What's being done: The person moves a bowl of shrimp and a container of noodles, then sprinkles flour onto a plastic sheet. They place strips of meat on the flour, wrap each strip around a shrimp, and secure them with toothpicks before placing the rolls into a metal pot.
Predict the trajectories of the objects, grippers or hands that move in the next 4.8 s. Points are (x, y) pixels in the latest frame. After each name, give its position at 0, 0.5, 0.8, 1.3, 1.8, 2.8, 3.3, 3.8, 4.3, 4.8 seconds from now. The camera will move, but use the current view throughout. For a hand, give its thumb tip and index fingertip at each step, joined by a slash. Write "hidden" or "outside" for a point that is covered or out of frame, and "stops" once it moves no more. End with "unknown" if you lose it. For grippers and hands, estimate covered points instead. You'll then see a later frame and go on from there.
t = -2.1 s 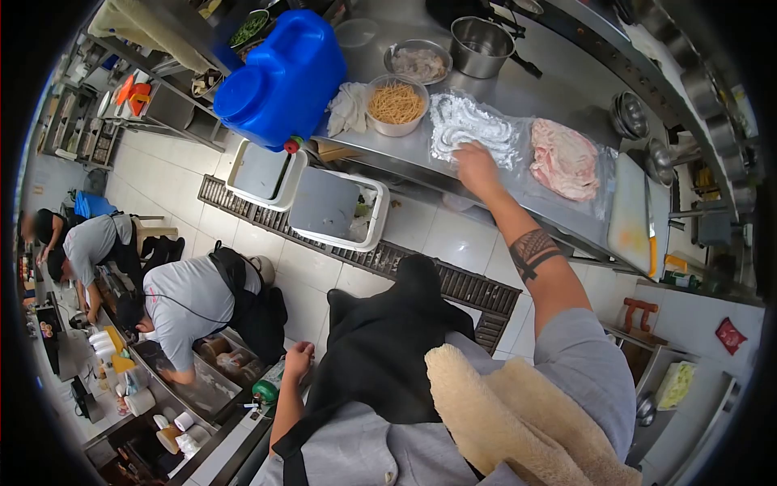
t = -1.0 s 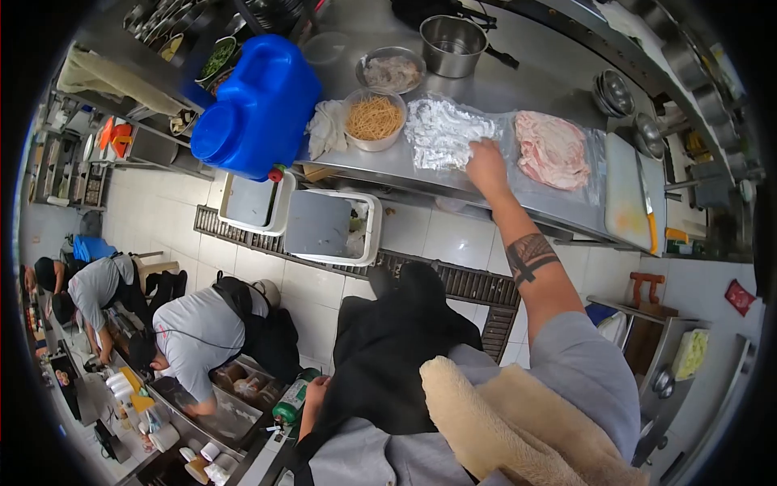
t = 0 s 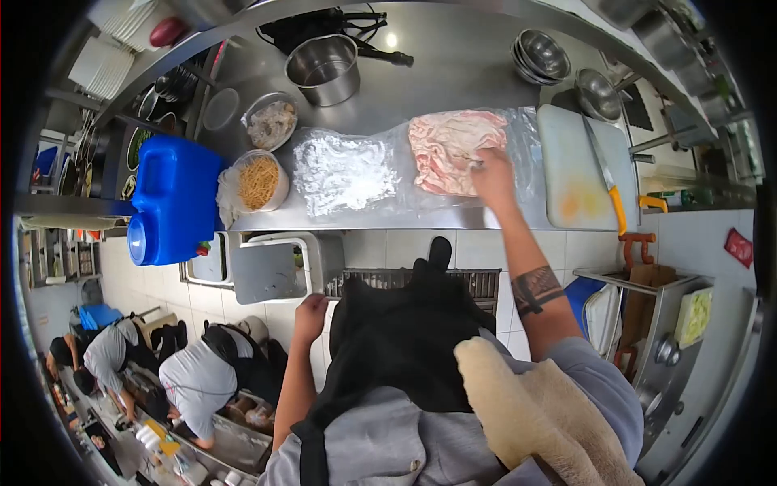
thin strip of raw meat: hidden hidden hidden hidden (478, 164) (480, 148) (497, 135) (519, 122) (488, 151) (492, 167)
left hand: (325, 297)/(324, 296) (463, 189)/(468, 169) (466, 191)/(470, 158) (467, 199)/(465, 167) (470, 194)/(468, 165) (462, 169)/(457, 156) (473, 170)/(466, 148) (510, 149)/(500, 121) (479, 175)/(480, 161) (489, 184)/(491, 167)
right hand: (475, 164)/(476, 150) (511, 183)/(503, 162) (510, 181)/(494, 154) (499, 174)/(491, 159) (496, 161)/(491, 158) (499, 132)/(497, 134) (518, 106)/(513, 106) (541, 83)/(533, 84) (484, 168)/(485, 165) (494, 174)/(489, 176)

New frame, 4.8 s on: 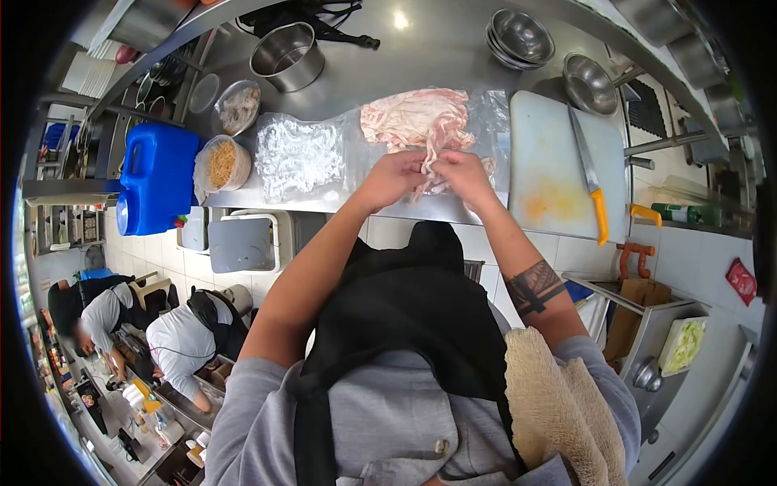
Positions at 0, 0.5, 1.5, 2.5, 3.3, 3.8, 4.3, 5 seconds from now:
thin strip of raw meat: (433, 156) (438, 146) (365, 136) (313, 147) (304, 138) (320, 150) (321, 142) (332, 160)
left hand: (424, 173)/(432, 155) (399, 151)/(402, 148) (336, 132)/(343, 121) (245, 154)/(246, 150) (238, 148)/(241, 144) (267, 184)/(280, 173) (271, 175)/(275, 173) (281, 172)/(269, 167)
right hand: (435, 163)/(432, 165) (478, 140)/(472, 136) (375, 151)/(364, 134) (280, 173)/(281, 166) (305, 150)/(305, 143) (282, 169)/(281, 158) (284, 165)/(285, 159) (315, 164)/(321, 154)

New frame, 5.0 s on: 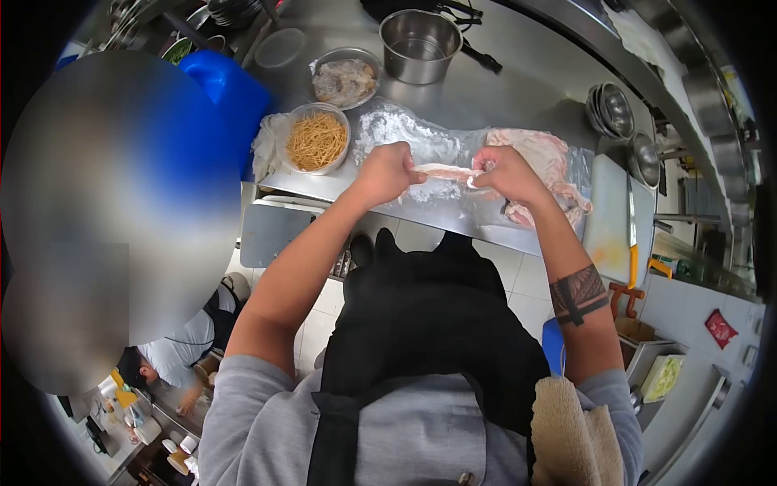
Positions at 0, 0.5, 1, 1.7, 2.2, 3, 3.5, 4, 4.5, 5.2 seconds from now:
thin strip of raw meat: (446, 173) (438, 164) (413, 167) (418, 176) (419, 172) (423, 157) (424, 151) stops
raw shrimp: hidden hidden hidden hidden (356, 82) (425, 188) (423, 196) (422, 198) (423, 192) (423, 191)
left hand: (417, 175)/(404, 165) (401, 170)/(398, 168) (393, 198)/(388, 199) (381, 217)/(383, 211) (309, 273)/(310, 268) (402, 203)/(415, 193) (407, 202)/(421, 184) (410, 202)/(421, 190) (415, 200)/(419, 185) (415, 194)/(420, 179)
right hand: (473, 181)/(479, 172) (486, 167)/(485, 161) (431, 125)/(426, 118) (378, 108)/(376, 97) (355, 71)/(359, 65) (436, 194)/(434, 174) (420, 206)/(434, 192) (420, 213)/(435, 192) (427, 189)/(432, 178) (430, 189)/(426, 178)

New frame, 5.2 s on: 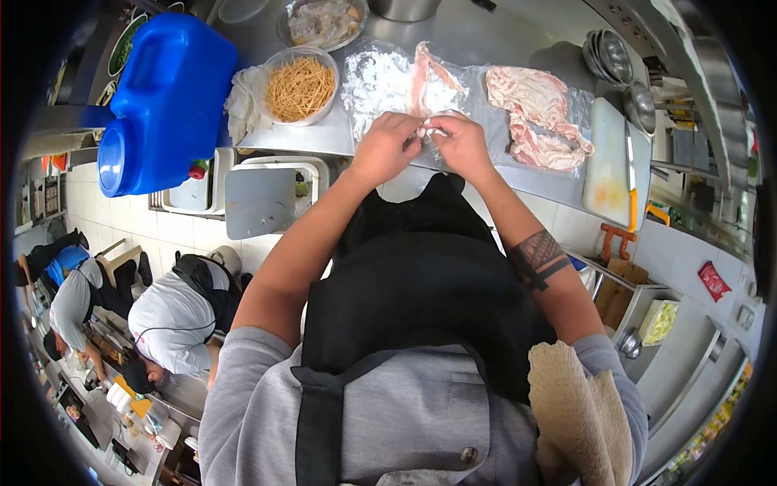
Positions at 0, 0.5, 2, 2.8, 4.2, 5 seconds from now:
left hand: (418, 136)/(422, 119) (411, 138)/(421, 120) (413, 130)/(406, 106) (419, 129)/(421, 112) (421, 128)/(420, 108) (415, 140)/(428, 119)
right hand: (433, 129)/(428, 118) (434, 130)/(427, 117) (427, 135)/(421, 113) (431, 136)/(431, 116) (428, 123)/(428, 110) (426, 146)/(430, 131)

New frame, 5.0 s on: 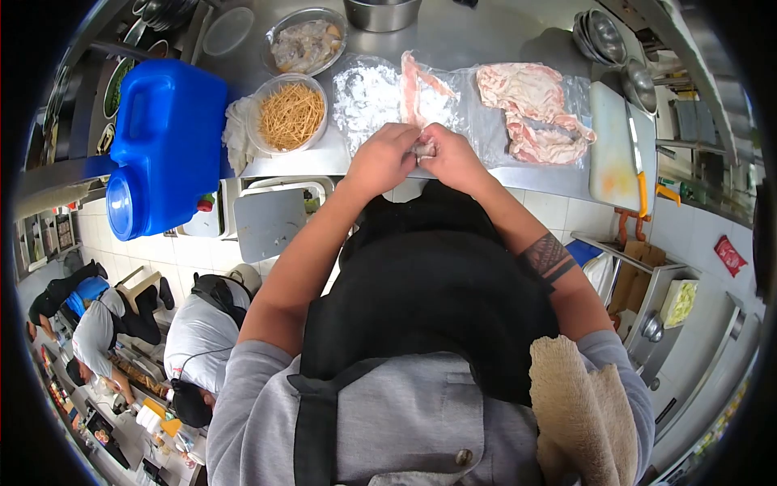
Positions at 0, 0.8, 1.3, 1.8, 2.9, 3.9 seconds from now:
raw shrimp: (424, 149) (435, 170) hidden hidden hidden (436, 156)
left hand: (410, 154)/(420, 132) (410, 146)/(420, 132) (417, 133)/(417, 127) (417, 133)/(418, 127) (401, 146)/(408, 134) (422, 151)/(429, 136)
right hand: (422, 158)/(425, 142) (434, 169)/(432, 157) (424, 143)/(437, 142) (425, 141)/(436, 140) (436, 153)/(442, 149) (440, 154)/(437, 144)

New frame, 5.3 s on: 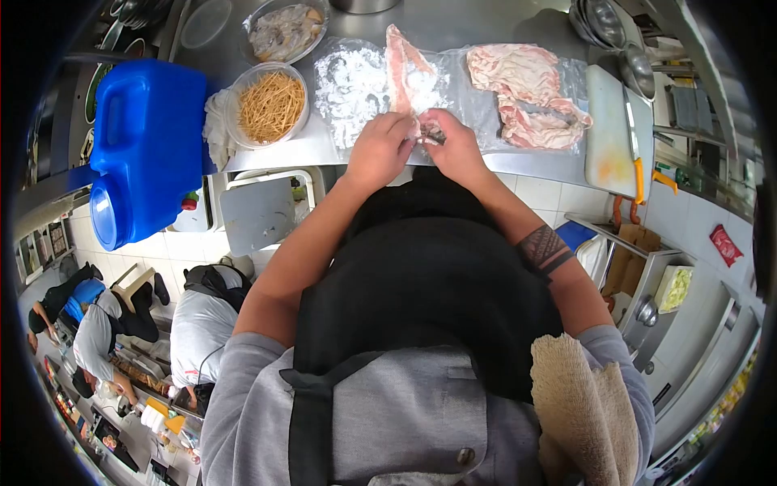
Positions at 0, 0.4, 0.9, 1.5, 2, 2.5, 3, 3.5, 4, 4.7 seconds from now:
thin strip of raw meat: (398, 75) (399, 76) (398, 71) (400, 73) (401, 68) (402, 63) (404, 58) (404, 53) (404, 44) (401, 33)
raw shrimp: (430, 137) (428, 129) (426, 135) (425, 120) (424, 119) (420, 101) (417, 93) (414, 77) (415, 48) (414, 34)
left hand: (409, 138)/(414, 119) (410, 139)/(413, 125) (403, 133)/(413, 116) (409, 111)/(399, 106) (404, 123)/(411, 102) (404, 108)/(402, 93) (401, 93)/(403, 72) (393, 76)/(401, 56) (399, 60)/(401, 36) (397, 21)/(395, 22)
right hand: (427, 136)/(423, 116) (424, 127)/(424, 115) (421, 138)/(422, 119) (419, 118)/(420, 116) (419, 120)/(419, 102) (418, 104)/(414, 87) (416, 97)/(413, 77) (411, 75)/(408, 59) (414, 46)/(411, 37) (412, 36)/(405, 22)

